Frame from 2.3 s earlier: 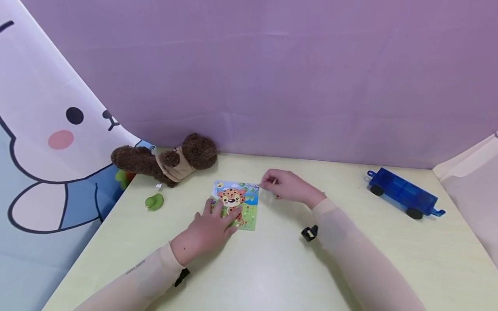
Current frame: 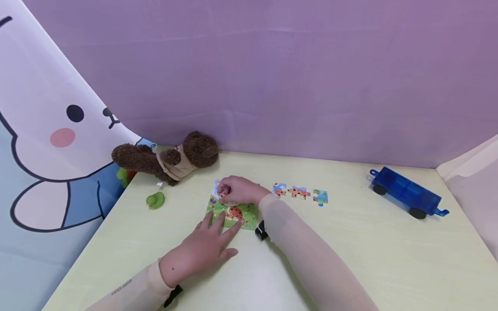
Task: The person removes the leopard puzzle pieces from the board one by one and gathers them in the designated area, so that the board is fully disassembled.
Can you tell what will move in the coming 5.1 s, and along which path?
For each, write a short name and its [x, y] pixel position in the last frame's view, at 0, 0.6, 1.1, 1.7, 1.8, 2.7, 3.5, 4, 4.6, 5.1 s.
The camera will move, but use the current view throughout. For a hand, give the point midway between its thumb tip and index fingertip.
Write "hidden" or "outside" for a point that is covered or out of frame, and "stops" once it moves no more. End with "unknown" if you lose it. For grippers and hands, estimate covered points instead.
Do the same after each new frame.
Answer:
puzzle piece with ladybug and leopard cheek: [214, 200] [214, 201] [215, 200] [216, 199] [216, 198] [221, 192] [243, 184] [267, 195] [278, 208] [278, 210]
right hand: [217, 199] [216, 202] [216, 201] [216, 198] [215, 197] [217, 191] [239, 177] [262, 189] [276, 203] [274, 205]

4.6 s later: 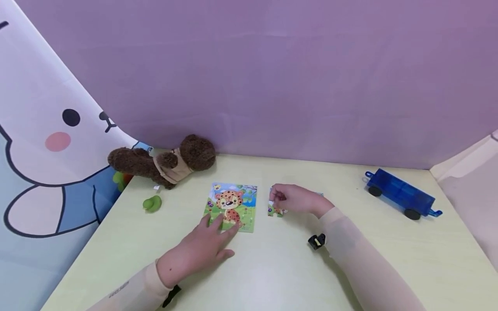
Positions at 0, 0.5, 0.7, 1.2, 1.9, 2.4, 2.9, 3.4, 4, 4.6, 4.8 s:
right hand: [273, 205] [271, 207] [270, 207] [271, 209] [268, 210] [236, 197] [230, 198] stops

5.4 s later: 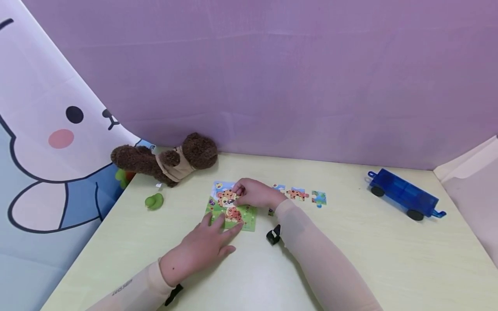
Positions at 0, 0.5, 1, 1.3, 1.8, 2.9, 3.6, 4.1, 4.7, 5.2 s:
puzzle piece with leopard nose and mouth: [230, 203] [230, 203] [230, 202] [230, 202] [230, 201] [237, 195] [284, 195] [298, 215] [298, 215] [294, 214]
right hand: [231, 199] [232, 199] [230, 200] [229, 201] [229, 199] [239, 188] [284, 188] [298, 205] stops

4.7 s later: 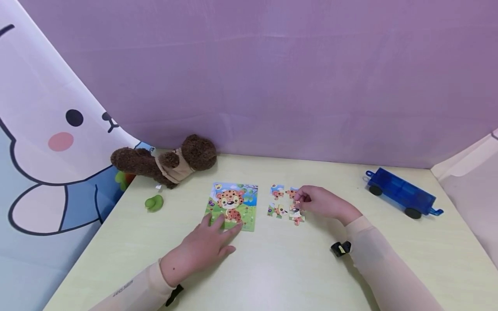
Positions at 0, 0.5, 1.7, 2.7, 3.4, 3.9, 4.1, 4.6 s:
right hand: [295, 205] [294, 202] [249, 192] [238, 205] [238, 204] [238, 202] stops

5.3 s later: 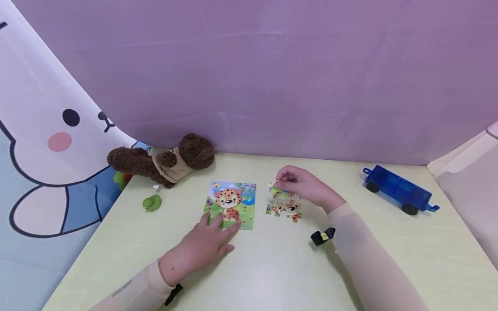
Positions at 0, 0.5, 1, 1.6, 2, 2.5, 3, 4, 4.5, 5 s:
puzzle piece with blue water and grass: [279, 192] [304, 197] [316, 212] stops
left hand: [236, 236] [236, 236] [235, 236] [234, 235] [234, 235] [234, 235] [232, 236] [230, 247] stops
right hand: [274, 184] [298, 188] [310, 206] [310, 210] [309, 209] [298, 198] [247, 202] [212, 203] [213, 209] [213, 210]

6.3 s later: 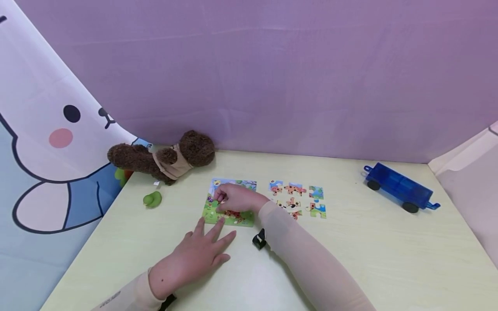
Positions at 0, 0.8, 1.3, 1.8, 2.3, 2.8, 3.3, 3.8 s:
green grass corner puzzle piece: [212, 212] [211, 211] [214, 205] [246, 191] [279, 191] [280, 212] [273, 225] [273, 226]
right hand: [214, 207] [212, 206] [216, 198] [247, 185] [280, 185] [282, 206] [271, 219] [270, 220]

